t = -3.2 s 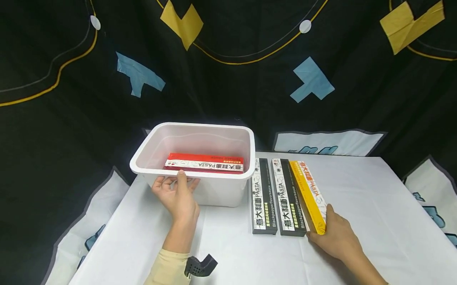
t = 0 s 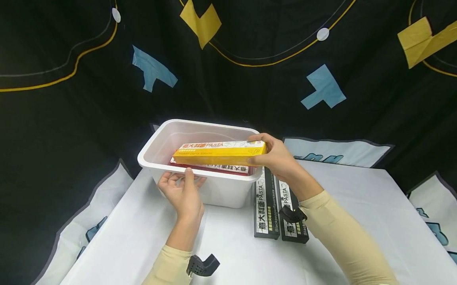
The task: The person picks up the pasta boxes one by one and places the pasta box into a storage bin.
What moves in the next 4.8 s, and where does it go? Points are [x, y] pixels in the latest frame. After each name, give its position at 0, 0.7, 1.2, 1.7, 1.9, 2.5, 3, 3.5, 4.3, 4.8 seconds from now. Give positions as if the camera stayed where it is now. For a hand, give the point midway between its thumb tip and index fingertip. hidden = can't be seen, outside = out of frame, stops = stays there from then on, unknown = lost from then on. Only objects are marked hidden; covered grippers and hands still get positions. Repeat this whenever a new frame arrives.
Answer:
yellow pasta box: [220, 152] [208, 148] [206, 151] [208, 156] stops
black pasta box: [288, 200] [288, 200] [288, 200] [288, 200] [288, 200] [288, 200] [291, 201] [292, 198] [294, 197] [309, 195]
right hand: [242, 150] [229, 144] [229, 149] [229, 142] [238, 142] [278, 167] [285, 203] [289, 215] [296, 213] [314, 207]

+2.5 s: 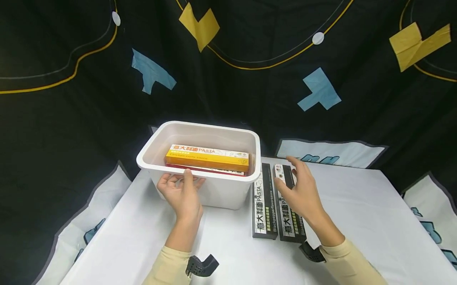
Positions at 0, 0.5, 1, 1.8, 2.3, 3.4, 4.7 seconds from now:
black pasta box: [288, 203] [289, 200] [290, 198] [292, 197] [306, 194] [317, 162] [212, 160]
right hand: [276, 167] [283, 203] [286, 214] [294, 213] [312, 207] [336, 180] [236, 160]

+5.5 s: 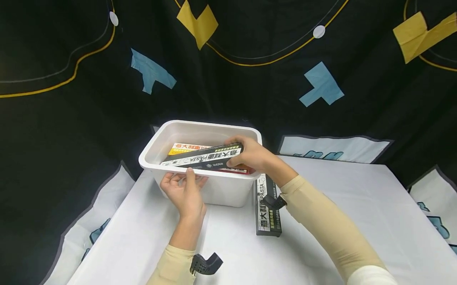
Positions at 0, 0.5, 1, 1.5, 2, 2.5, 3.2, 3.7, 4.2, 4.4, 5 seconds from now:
black pasta box: [267, 199] [267, 199] [267, 199] [267, 199] [266, 196] [277, 191] [296, 189] [314, 182] [318, 155] [302, 149] [244, 144]
right hand: [221, 155] [223, 158] [250, 164] [263, 194] [258, 215] [279, 208] [307, 202] [335, 196] [346, 169] [331, 161] [273, 146]

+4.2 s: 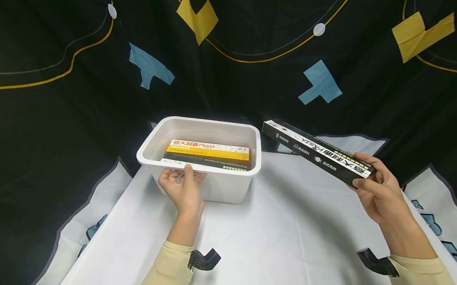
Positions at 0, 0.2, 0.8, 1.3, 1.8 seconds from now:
black pasta box: [317, 153] [301, 147] [244, 141] [218, 142] hidden
right hand: [344, 167] [329, 159] [272, 144] [243, 141] unknown

